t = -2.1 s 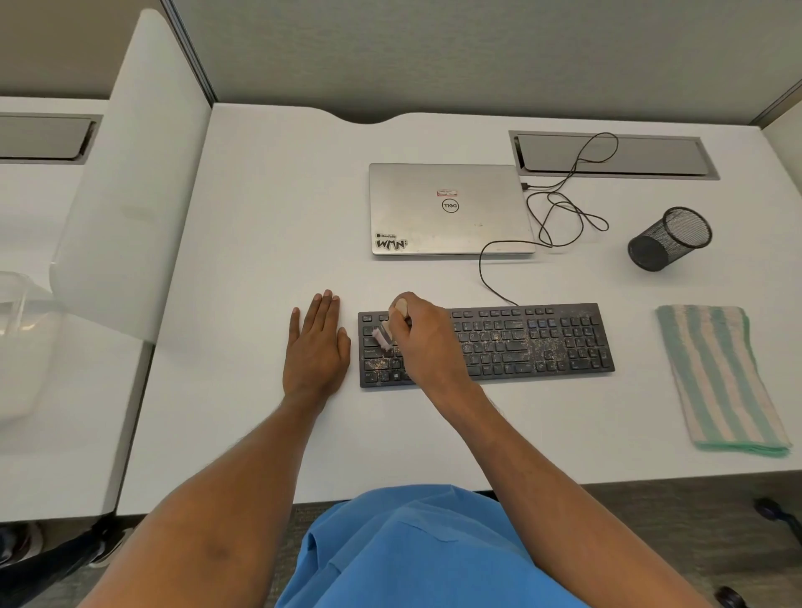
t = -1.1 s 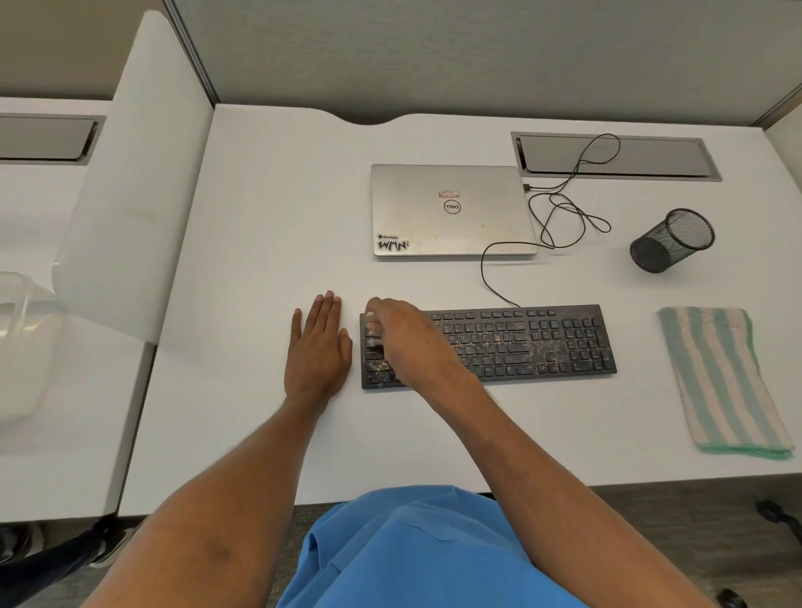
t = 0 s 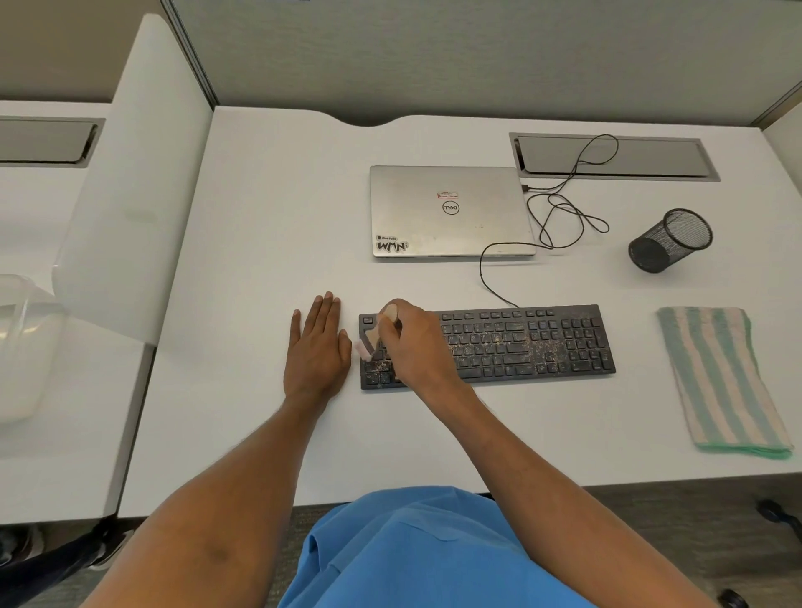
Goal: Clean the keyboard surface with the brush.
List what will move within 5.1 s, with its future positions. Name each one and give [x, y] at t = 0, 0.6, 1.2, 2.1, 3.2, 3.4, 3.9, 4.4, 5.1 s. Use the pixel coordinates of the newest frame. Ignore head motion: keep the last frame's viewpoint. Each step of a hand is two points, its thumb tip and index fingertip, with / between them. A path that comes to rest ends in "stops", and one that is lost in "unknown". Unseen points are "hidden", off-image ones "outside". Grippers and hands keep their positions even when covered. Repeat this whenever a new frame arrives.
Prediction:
small wooden-handled brush: [376, 335] [375, 334] [376, 336] [373, 342] [385, 346] [383, 338] [392, 330] [391, 335] [384, 355]
right hand: [388, 317]/[385, 331] [386, 319]/[386, 335] [385, 322]/[387, 339] [372, 342]/[369, 346] [393, 341]/[380, 338] [387, 333]/[376, 332] [400, 314]/[400, 326] [399, 319]/[400, 336] [389, 346]/[387, 357]

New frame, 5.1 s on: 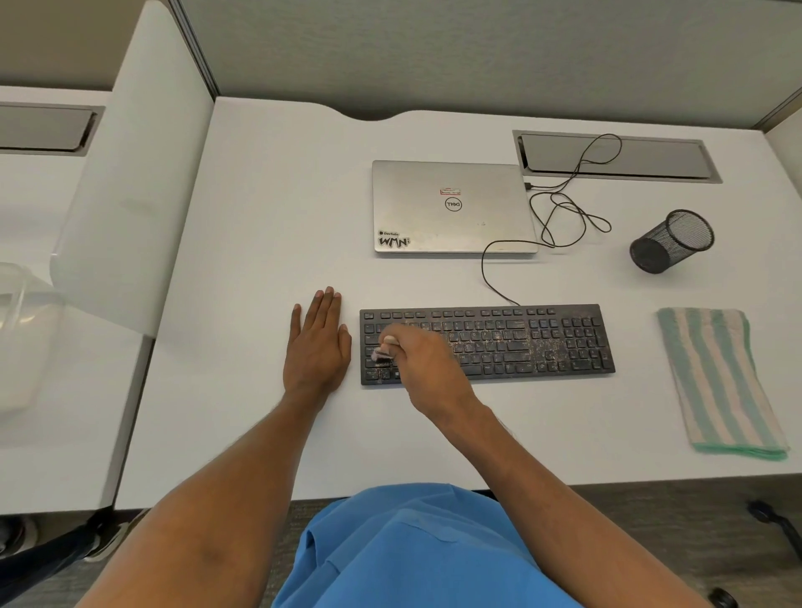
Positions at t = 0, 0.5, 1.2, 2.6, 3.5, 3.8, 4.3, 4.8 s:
small wooden-handled brush: [385, 351] [384, 358] [369, 355] [379, 359] [396, 350] [388, 355] stops
right hand: [391, 342]/[388, 353] [386, 351]/[383, 357] [372, 342]/[367, 352] [389, 340]/[389, 357] [413, 338]/[404, 347] [394, 349]/[388, 353] [403, 346]/[398, 357] [405, 344]/[399, 352]

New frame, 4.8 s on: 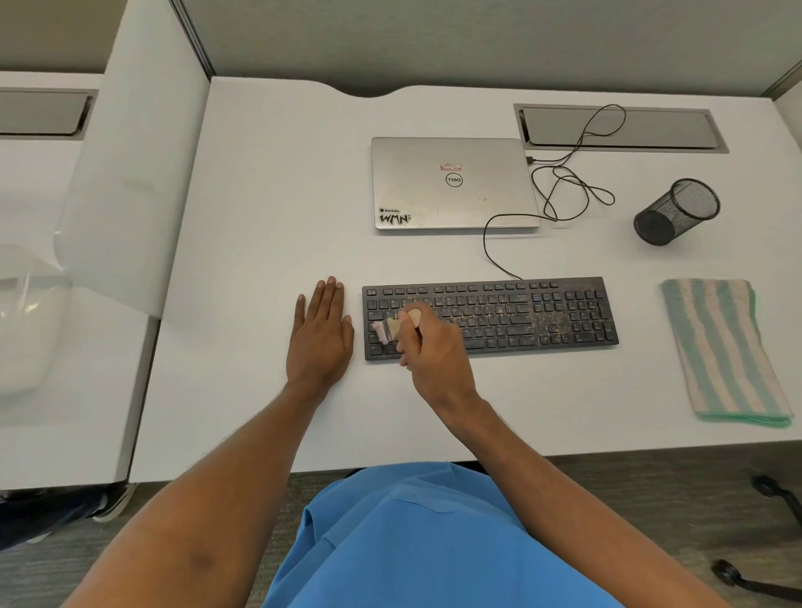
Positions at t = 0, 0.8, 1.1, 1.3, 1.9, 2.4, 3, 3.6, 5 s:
small wooden-handled brush: [396, 327] [390, 350] [375, 365] [397, 360] [413, 361] [410, 358] [414, 340] [408, 342] [383, 343]
right hand: [407, 315]/[401, 323] [397, 344]/[393, 352] [384, 387]/[372, 375] [406, 385]/[396, 380] [407, 389]/[395, 377] [411, 379]/[397, 374] [423, 340]/[414, 342] [419, 334]/[415, 348] [392, 328]/[393, 348]

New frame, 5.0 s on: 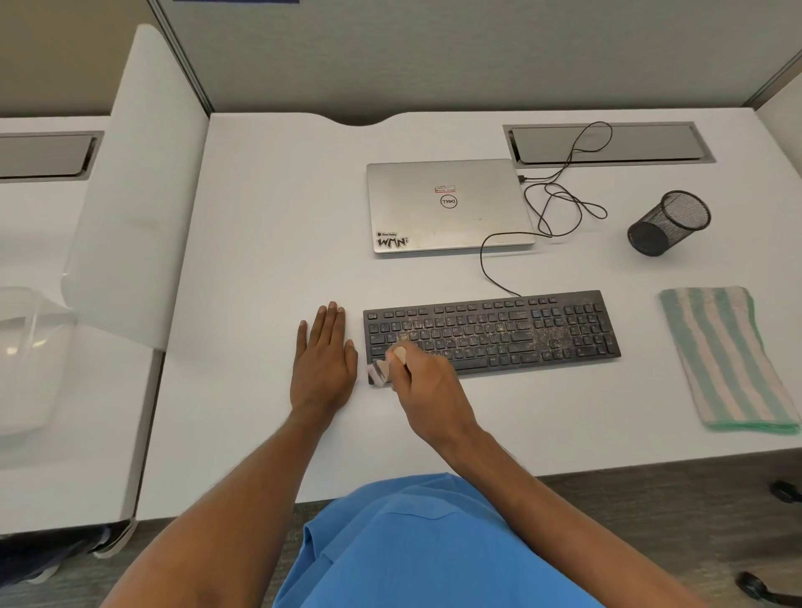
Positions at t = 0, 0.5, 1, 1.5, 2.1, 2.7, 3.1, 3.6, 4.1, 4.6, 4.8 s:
small wooden-handled brush: [386, 369] [395, 368] [423, 304] [413, 303] [425, 299] [425, 287] [399, 292] [406, 294] [405, 293] [408, 294] [414, 297]
right hand: [394, 354]/[396, 373] [401, 356]/[403, 374] [425, 292]/[423, 296] [415, 284]/[414, 289] [426, 281]/[422, 289] [431, 266]/[420, 273] [413, 275]/[407, 284] [407, 270]/[411, 288] [404, 272]/[409, 286] [409, 270]/[411, 285] [419, 266]/[422, 284]

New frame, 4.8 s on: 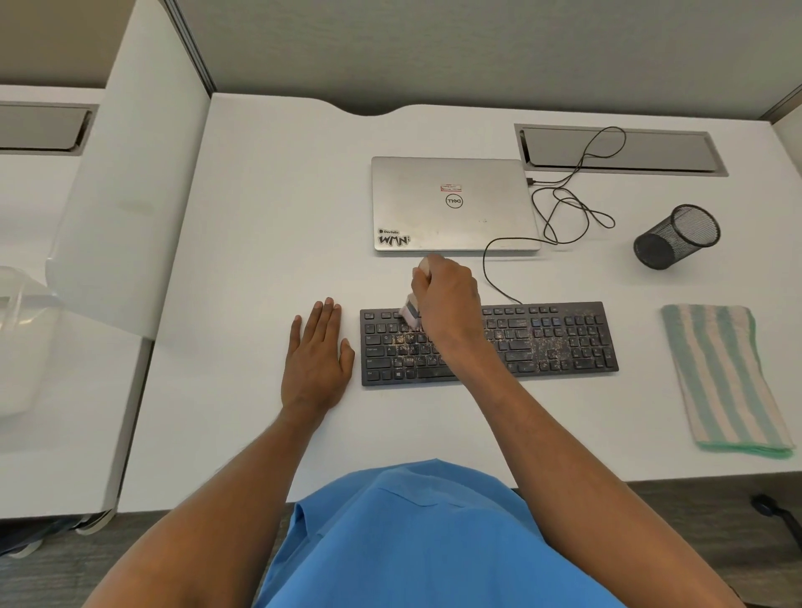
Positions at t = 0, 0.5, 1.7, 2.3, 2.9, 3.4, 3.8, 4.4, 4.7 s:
small wooden-handled brush: [414, 301] [405, 319] [414, 306] [419, 308] [380, 325] [386, 321] [411, 321] [403, 316] [402, 338]
right hand: [420, 269]/[422, 289] [410, 282]/[414, 300] [426, 285]/[431, 309] [431, 290]/[435, 311] [390, 310]/[385, 321] [389, 311]/[383, 320] [418, 298]/[418, 315] [414, 291]/[420, 317] [409, 309]/[414, 332]

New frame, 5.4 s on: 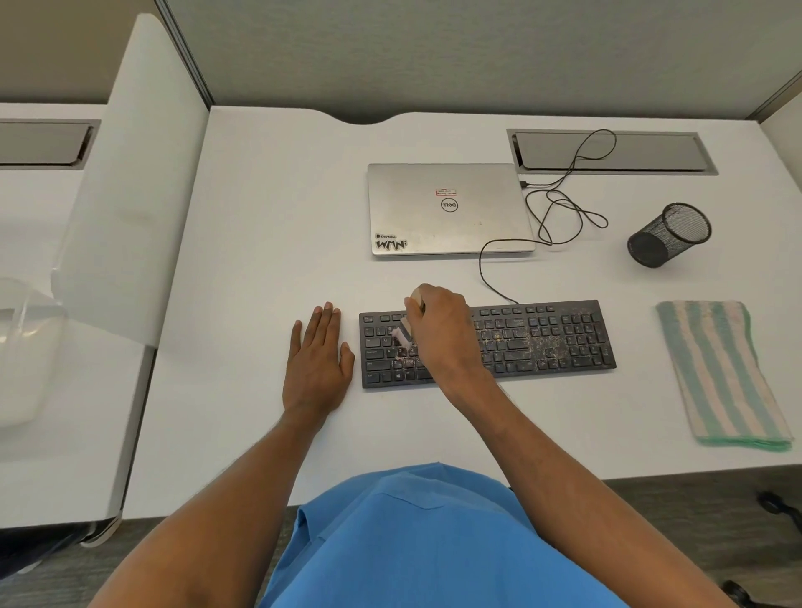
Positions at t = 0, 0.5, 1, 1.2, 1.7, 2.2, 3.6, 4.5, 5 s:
small wooden-handled brush: [407, 323] [412, 323] [400, 328] [373, 335] [401, 331] [417, 331] [401, 342] [406, 333] [417, 330]
right hand: [415, 296]/[420, 321] [418, 299]/[425, 324] [408, 311]/[412, 330] [378, 322]/[375, 329] [412, 320]/[406, 328] [431, 320]/[421, 324] [408, 319]/[412, 343] [413, 312]/[418, 337] [427, 306]/[433, 334]

